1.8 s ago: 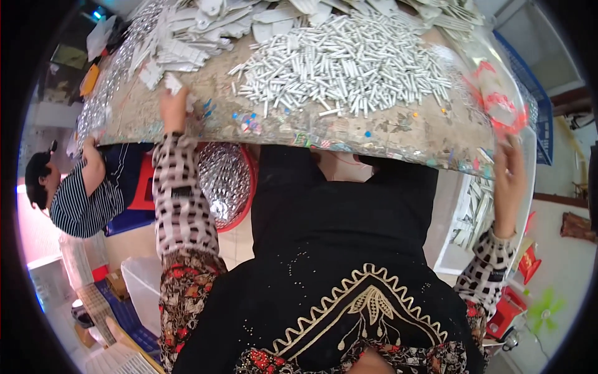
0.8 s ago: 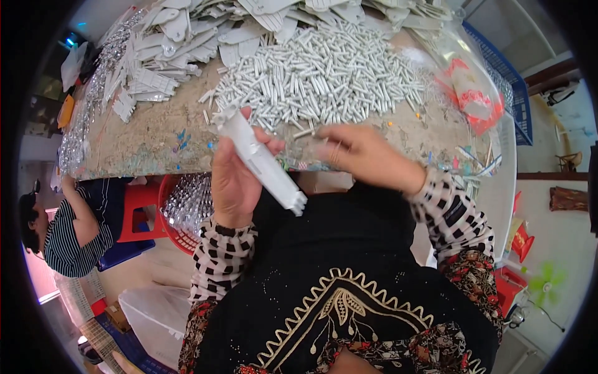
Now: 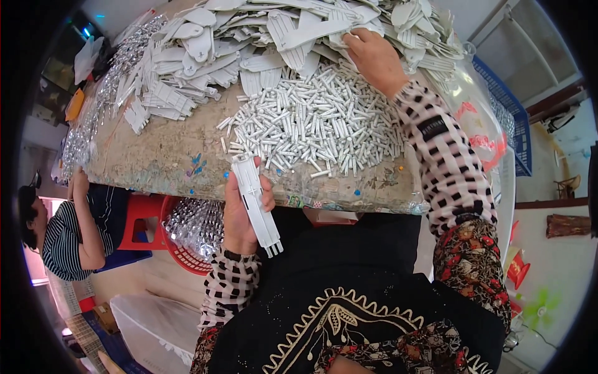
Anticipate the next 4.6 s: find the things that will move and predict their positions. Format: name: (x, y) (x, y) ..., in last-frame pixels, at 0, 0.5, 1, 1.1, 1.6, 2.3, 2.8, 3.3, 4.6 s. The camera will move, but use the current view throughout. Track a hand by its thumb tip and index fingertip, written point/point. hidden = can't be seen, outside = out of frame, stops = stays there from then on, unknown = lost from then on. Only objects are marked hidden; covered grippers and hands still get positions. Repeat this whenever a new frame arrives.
white slotted plastic strip: (256, 205) (299, 170) (306, 187) (305, 188) (319, 201) (325, 213) (330, 188) (331, 229) (322, 188)
white curved plastic cover: (348, 39) (367, 113) (345, 174) (355, 171) (338, 183) (340, 191) (339, 188) (335, 237) (327, 192)
left hand: (232, 171)/(259, 158) (299, 133)/(288, 116) (316, 150)/(303, 132) (288, 143)/(308, 126) (310, 175)/(318, 144) (325, 179)/(334, 158) (336, 195)/(337, 155) (335, 252)/(338, 224) (319, 206)/(309, 192)
right hand: (350, 50)/(346, 41) (412, 131)/(403, 124) (354, 199)/(356, 162) (357, 200)/(364, 156) (345, 216)/(341, 172) (344, 219)/(339, 182) (357, 218)/(376, 171) (352, 231)/(348, 221) (359, 137)/(360, 131)

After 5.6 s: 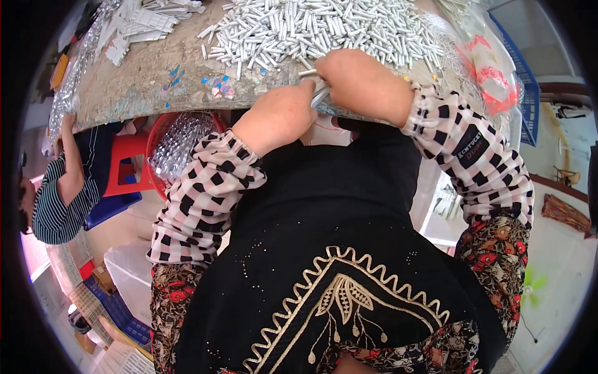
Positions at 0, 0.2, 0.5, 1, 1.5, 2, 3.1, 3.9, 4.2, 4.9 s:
white slotted plastic strip: (317, 93) (317, 90) (317, 95) (310, 96) (339, 152) hidden hidden hidden hidden hidden
white curved plastic cover: (320, 98) (322, 95) (320, 101) (315, 100) (347, 93) (533, 134) (451, 98) (435, 112) (512, 170) hidden
left hand: (305, 110)/(301, 98) (305, 108)/(301, 96) (309, 112)/(305, 93) (305, 113)/(300, 95) (365, 72)/(355, 57) (410, 102)/(406, 113) (381, 48)/(406, 66) (374, 45)/(409, 57) (295, 44)/(328, 42) (224, 70)/(241, 55)
right hand: (339, 83)/(332, 78) (318, 66)/(325, 58) (283, 56)/(291, 59) (280, 59)/(287, 59) (353, 129)/(330, 128) (502, 151)/(501, 145) (460, 137)/(440, 127) (427, 159)/(433, 147) (502, 181)/(506, 184) outside

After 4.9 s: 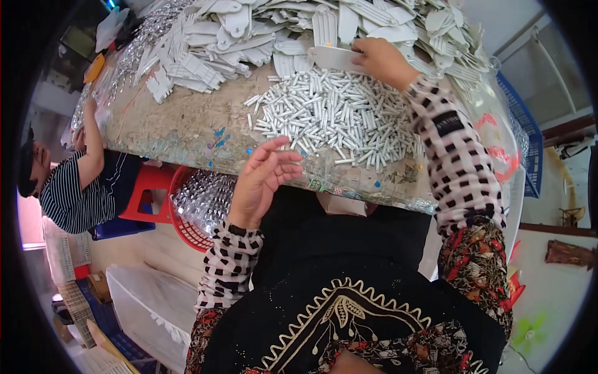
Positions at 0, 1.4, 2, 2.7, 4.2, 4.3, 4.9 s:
white curved plastic cover: (338, 59) (382, 170) (389, 178) (389, 172) (387, 168) stops
white slotted plastic strip: hidden hidden hidden (157, 112) (219, 123) (218, 124) (215, 128)
white slotted plastic strip: hidden (195, 76) (214, 81) (208, 89) stops
left hand: (272, 153)/(286, 139) (178, 71)/(168, 69) (192, 67)/(180, 68) (185, 95)/(179, 92) (217, 132)/(216, 110) (217, 130)/(216, 108) (183, 90)/(178, 96)
right hand: (355, 58)/(356, 52) (370, 191)/(386, 162) (375, 198)/(390, 168) (375, 193)/(392, 164) (375, 189)/(393, 160) (374, 189)/(393, 160) (372, 187)/(388, 161)

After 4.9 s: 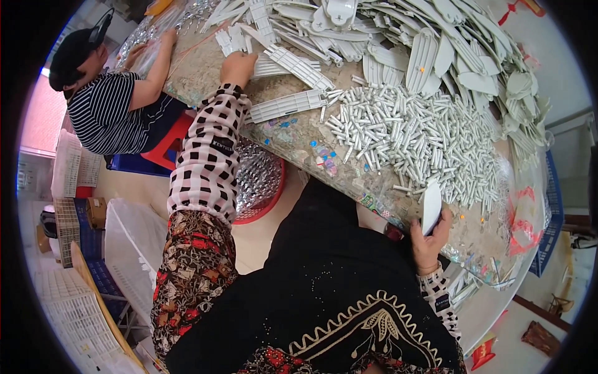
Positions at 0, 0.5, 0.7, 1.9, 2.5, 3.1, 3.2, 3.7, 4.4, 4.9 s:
white curved plastic cover: (431, 209) (405, 191) (406, 191) (408, 198) (408, 198) (408, 191) (407, 192) (407, 198) (405, 194) (404, 192)
left hand: (255, 56)/(247, 60) (265, 53)/(270, 43) (370, 163)/(377, 154) (348, 168)/(370, 155) (312, 153)/(325, 134) (225, 62)/(220, 53) (226, 53)/(218, 48) (254, 42)/(235, 40) (241, 47)/(226, 41) (273, 77)/(268, 68)
right hand: (414, 221)/(437, 202) (401, 208)/(429, 184) (418, 205)/(438, 184) (535, 210)/(537, 208) (547, 229)/(553, 222) (407, 218)/(414, 197) (409, 216)/(414, 196) (407, 222)/(415, 201) unknown

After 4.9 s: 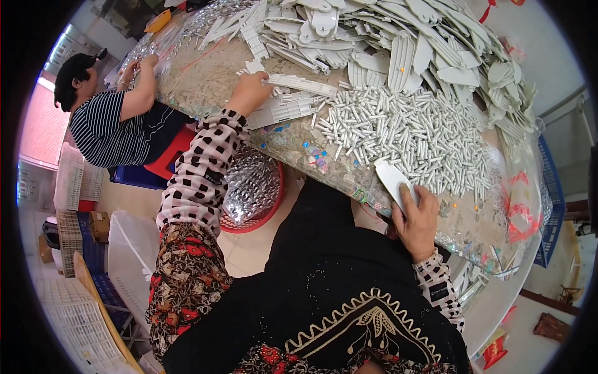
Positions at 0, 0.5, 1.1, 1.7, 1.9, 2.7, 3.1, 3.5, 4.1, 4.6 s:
white curved plastic cover: (396, 184) (397, 187) (398, 189) (398, 190) (397, 189) (395, 185) (405, 186) (411, 169) (406, 190) (404, 199)
white slotted plastic strip: hidden hidden hidden hidden hidden (253, 68) (242, 78) (362, 208) (388, 204) (386, 208)
left hand: (272, 86)/(267, 78) (271, 59)/(267, 55) (272, 52)/(263, 48) (270, 51)/(262, 49) (267, 51)/(257, 50) (255, 81)/(257, 74) (229, 105)/(228, 92) (326, 197)/(338, 175) (390, 209)/(394, 173) (371, 166)/(403, 154)
right hand: (399, 207)/(406, 186) (400, 209)/(408, 187) (400, 211)/(408, 189) (401, 212)/(409, 191) (400, 211)/(408, 190) (400, 207)/(407, 185) (407, 208)/(415, 186) (411, 193)/(422, 167) (407, 208)/(413, 188) (408, 239)/(415, 199)

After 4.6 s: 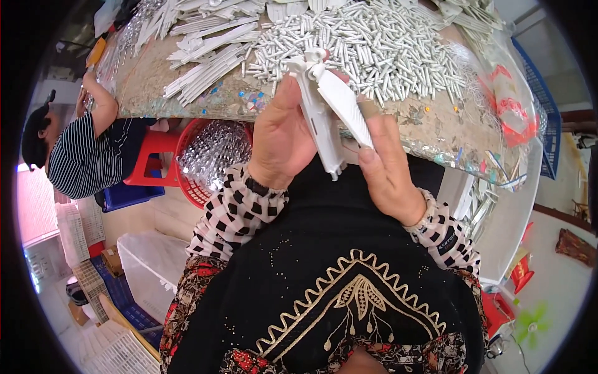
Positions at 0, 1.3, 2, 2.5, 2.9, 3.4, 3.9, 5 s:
white curved plastic cover: (344, 106) (354, 120) (344, 122) (339, 123) (345, 147) (364, 157) (354, 149) (361, 132)
white slotted plastic strip: (319, 120) (306, 130) (321, 130) (315, 98) (346, 119) (361, 146) (347, 138) (360, 123)
left hand: (275, 76)/(320, 55) (318, 117)/(333, 84) (324, 101)/(341, 71) (336, 97)/(339, 72) (360, 132)/(362, 126) (362, 177)/(366, 162) (349, 169)/(348, 159) (348, 148)/(338, 134)
right hand: (362, 150)/(362, 104) (371, 169)/(366, 119) (340, 162)/(351, 108) (331, 160)/(350, 106) (374, 127)/(380, 91) (384, 148)/(388, 139) (408, 112)/(407, 103) (381, 110)/(381, 101)

